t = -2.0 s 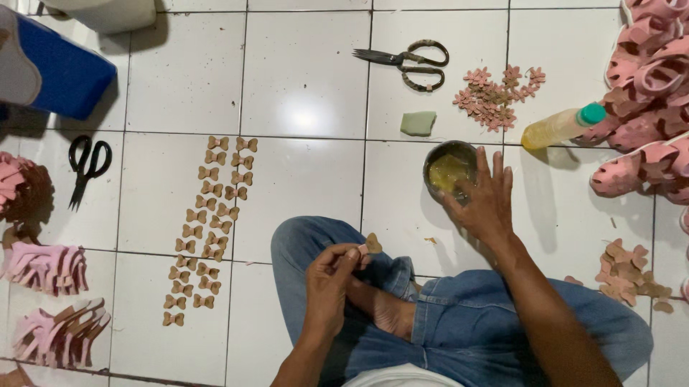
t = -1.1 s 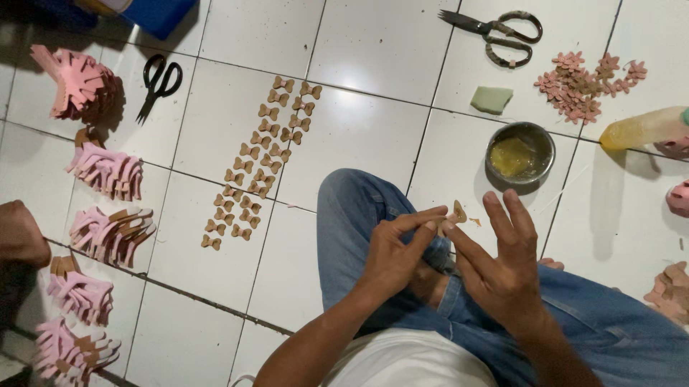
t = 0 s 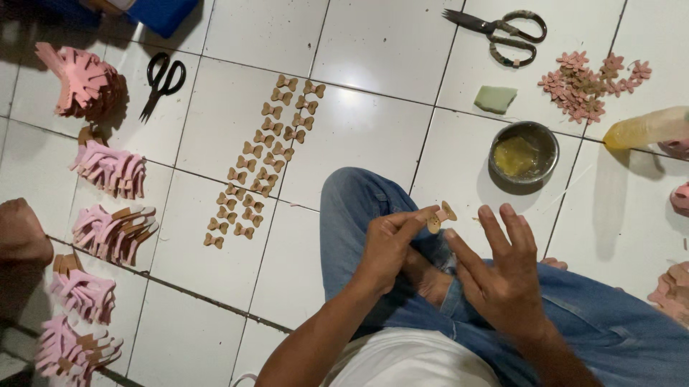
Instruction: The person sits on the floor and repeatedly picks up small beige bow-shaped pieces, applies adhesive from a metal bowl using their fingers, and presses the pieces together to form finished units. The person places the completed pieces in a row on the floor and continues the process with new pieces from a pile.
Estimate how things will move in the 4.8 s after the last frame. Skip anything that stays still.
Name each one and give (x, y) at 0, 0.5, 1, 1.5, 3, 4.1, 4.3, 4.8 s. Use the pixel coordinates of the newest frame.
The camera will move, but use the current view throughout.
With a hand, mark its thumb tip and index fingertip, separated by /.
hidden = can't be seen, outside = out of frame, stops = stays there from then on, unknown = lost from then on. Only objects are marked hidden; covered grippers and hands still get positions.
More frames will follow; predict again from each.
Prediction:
small beige bow piece: (440, 217) (428, 207) (302, 217) (235, 235) (247, 237) (233, 244) stops
left hand: (423, 215)/(437, 211) (410, 208)/(424, 208) (287, 224)/(289, 216) (213, 236)/(222, 233) (216, 236)/(220, 231) (308, 255)/(292, 231) (304, 255)/(289, 232) (294, 195)/(282, 190)
right hand: (459, 261)/(450, 237) (452, 263)/(442, 235) (501, 209)/(507, 192) (319, 237)/(300, 220) (322, 229)/(310, 213) (333, 215)/(327, 178) (294, 184)/(286, 148) (584, 284)/(597, 271)

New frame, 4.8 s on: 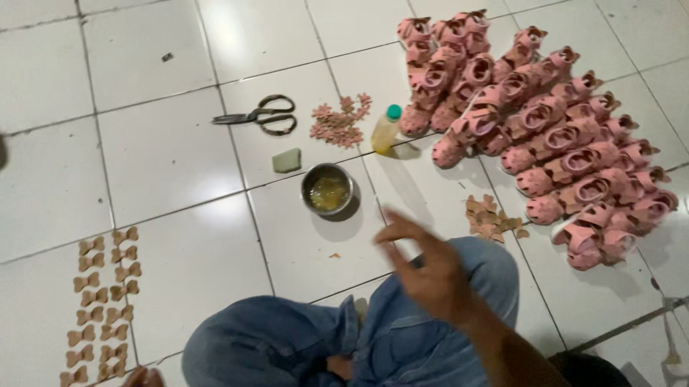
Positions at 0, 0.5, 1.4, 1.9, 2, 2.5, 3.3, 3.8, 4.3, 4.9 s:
small beige bow piece: hidden hidden hidden (481, 162) (482, 159) (484, 173) (290, 284) (291, 272) (317, 283) (314, 284)
left hand: (153, 338)/(139, 341) (280, 260)/(289, 259) (319, 264)/(319, 284) (345, 258)/(347, 269) (347, 253)/(350, 269) (359, 248)/(360, 245) (275, 288)/(283, 279) (275, 274)/(286, 266) (301, 290)/(317, 281) (301, 292)/(313, 276)
right hand: (389, 248)/(384, 234) (453, 250)/(506, 219) (462, 201)/(496, 176) (484, 173)/(494, 141) (481, 167)/(497, 133) (483, 178)/(493, 153) (315, 207)/(317, 179) (327, 227)/(330, 217) (328, 274)/(319, 237) (345, 302)/(319, 294)

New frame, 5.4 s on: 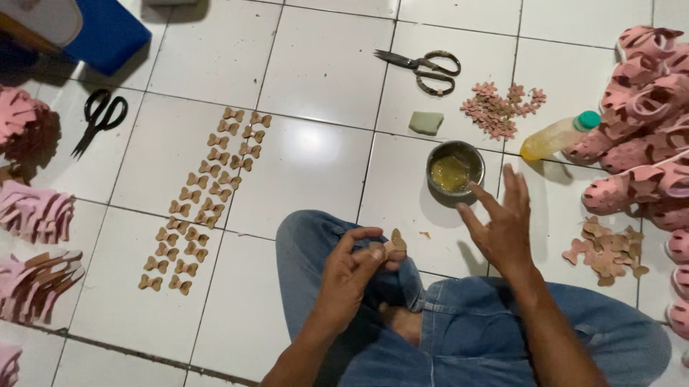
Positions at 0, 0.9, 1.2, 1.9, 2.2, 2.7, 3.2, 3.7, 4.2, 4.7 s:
small beige bow piece: (391, 245) (380, 238) (385, 257) (367, 248) (370, 239) (385, 258) (381, 259) (372, 252) (353, 235) (378, 229)
left hand: (377, 249)/(386, 237) (368, 238)/(382, 232) (375, 256)/(393, 255) (356, 245)/(373, 241) (359, 238)/(375, 230) (374, 257)/(391, 255) (370, 258)/(389, 256) (361, 251)/(376, 243) (344, 235)/(352, 233) (362, 231)/(374, 231)
right hand: (459, 206)/(468, 183) (437, 248)/(428, 231) (412, 276)/(396, 253) (430, 179)/(446, 153) (439, 204)/(451, 189) (413, 273)/(392, 253) (409, 279)/(390, 256) (403, 289)/(386, 264) (427, 183)/(443, 155) (435, 243)/(428, 226)

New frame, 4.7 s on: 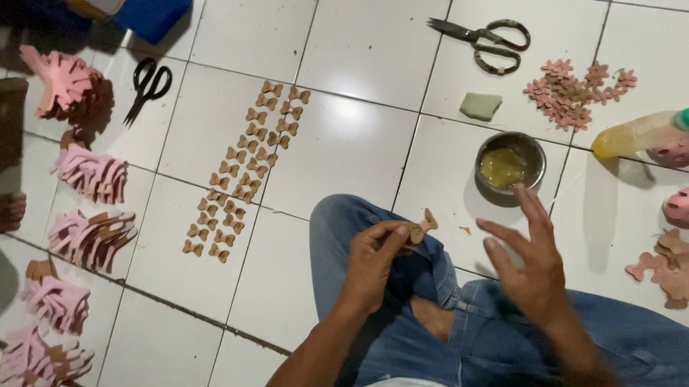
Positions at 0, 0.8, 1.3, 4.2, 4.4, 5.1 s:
small beige bow piece: (423, 226) (425, 246) (416, 241) (213, 259) stops
left hand: (405, 227)/(417, 227) (408, 250)/(421, 250) (401, 239)/(415, 240) (162, 256)/(172, 260) (192, 240)/(202, 237) (578, 265)/(574, 264)
right hand: (485, 246)/(479, 227) (459, 281)/(445, 259) (480, 177)/(502, 147) unknown

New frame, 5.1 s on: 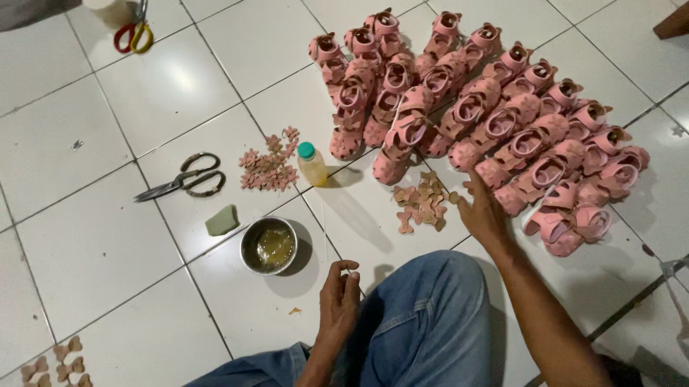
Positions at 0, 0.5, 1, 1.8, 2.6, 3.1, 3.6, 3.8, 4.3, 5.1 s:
small beige bow piece: (456, 199) (455, 212) (334, 294) (225, 365) (234, 377) outside (254, 386) outside outside outside
left hand: (355, 274)/(357, 271) (357, 260)/(355, 260) (338, 302)/(338, 298) (219, 374)/(225, 364) outside/(235, 375) outside outside outside outside/(218, 386) outside/(213, 384)
right hand: (454, 193)/(466, 156) (453, 207)/(461, 179) (353, 299)/(357, 253) (247, 276)/(251, 248) outside outside (274, 374)/(261, 325) (274, 384)/(242, 378) (271, 324)/(251, 302) (264, 351)/(243, 348)

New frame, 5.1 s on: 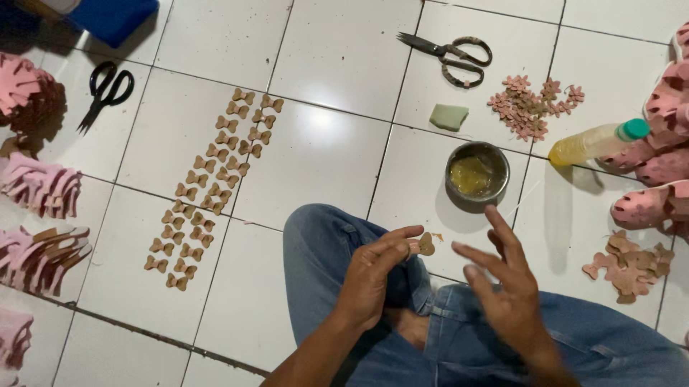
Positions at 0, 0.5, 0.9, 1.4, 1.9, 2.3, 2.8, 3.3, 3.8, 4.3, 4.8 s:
small beige bow piece: (418, 245) (420, 265) (411, 260) (393, 242) (404, 236) (415, 238) (419, 252) (419, 252) (433, 245) (440, 233) (423, 215)
left hand: (403, 246)/(423, 250) (403, 263)/(426, 260) (395, 259)/(417, 254) (380, 245)/(392, 239) (390, 240)/(394, 232) (398, 241)/(410, 236) (405, 259)/(416, 253) (402, 255)/(414, 258) (416, 245)/(430, 245) (423, 232)/(436, 236) (407, 216)/(419, 219)
right hand: (466, 264)/(454, 246) (450, 306)/(434, 285) (440, 302)/(425, 276) (459, 198)/(478, 169) (462, 203)/(471, 195) (449, 281)/(440, 259) (435, 280)/(417, 259) (475, 294)/(496, 261) unknown

